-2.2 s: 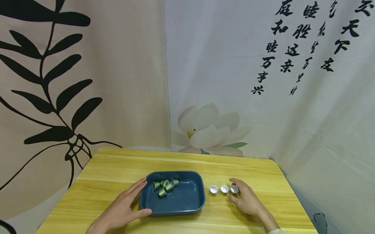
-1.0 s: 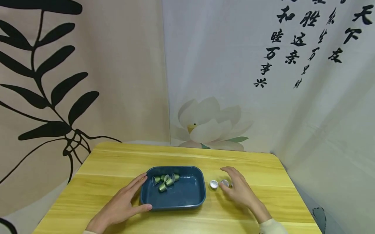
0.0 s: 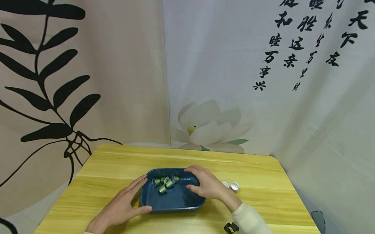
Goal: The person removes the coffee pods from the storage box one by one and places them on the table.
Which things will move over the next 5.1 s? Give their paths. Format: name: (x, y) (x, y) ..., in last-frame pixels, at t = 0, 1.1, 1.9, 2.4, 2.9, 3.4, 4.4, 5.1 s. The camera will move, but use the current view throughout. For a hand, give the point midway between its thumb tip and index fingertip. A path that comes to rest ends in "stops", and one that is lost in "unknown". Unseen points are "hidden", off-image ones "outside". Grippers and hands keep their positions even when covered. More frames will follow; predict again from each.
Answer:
green coffee pod: (175, 179) (175, 179) (179, 190) (180, 192) (182, 191) (185, 187) (208, 181) (227, 180)
right hand: (182, 178) (171, 183) (172, 192) (173, 194) (175, 192) (178, 188) (202, 183) (221, 181)

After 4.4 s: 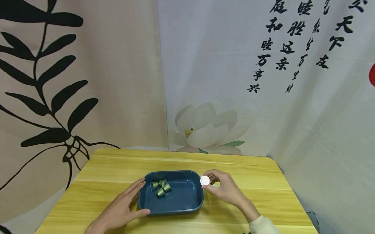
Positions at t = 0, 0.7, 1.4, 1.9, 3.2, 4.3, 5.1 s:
green coffee pod: (205, 181) (224, 180) (236, 180) (241, 182) (242, 188) stops
right hand: (199, 183) (217, 180) (229, 180) (235, 181) (236, 187) stops

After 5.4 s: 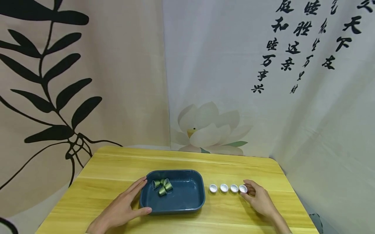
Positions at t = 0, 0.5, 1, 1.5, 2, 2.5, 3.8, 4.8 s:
right hand: (238, 187) (236, 183) (229, 183) (217, 177) (203, 173) (190, 175) (171, 180) (164, 187)

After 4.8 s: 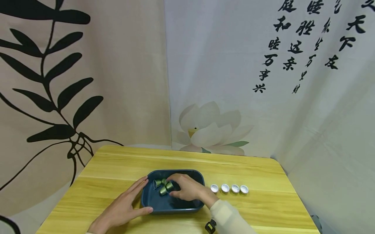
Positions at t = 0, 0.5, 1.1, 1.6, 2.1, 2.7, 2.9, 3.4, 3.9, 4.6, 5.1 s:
green coffee pod: (169, 186) (170, 187) (171, 190) (174, 188) (181, 184) (190, 182) (191, 182) (195, 181) (199, 180) (203, 177) (209, 176)
right hand: (164, 187) (164, 188) (166, 190) (168, 188) (175, 185) (183, 184) (185, 184) (188, 183) (193, 182) (197, 178) (203, 177)

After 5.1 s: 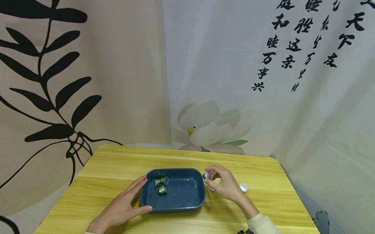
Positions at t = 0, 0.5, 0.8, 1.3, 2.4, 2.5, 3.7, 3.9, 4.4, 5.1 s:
green coffee pod: (207, 175) (212, 175) (215, 176) (220, 177) (234, 180) (236, 180) (251, 186) (254, 187) stops
right hand: (201, 176) (205, 176) (209, 176) (214, 177) (227, 180) (228, 180) (244, 184) (246, 185) (249, 186) (247, 188)

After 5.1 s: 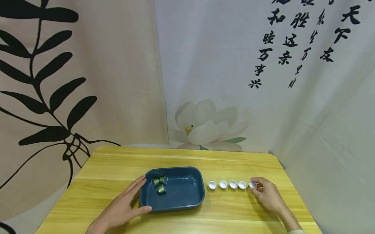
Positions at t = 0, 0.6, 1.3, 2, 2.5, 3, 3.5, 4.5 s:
right hand: (246, 185) (245, 186) (245, 186) (245, 183) (240, 175) (227, 174) (209, 174) (177, 186)

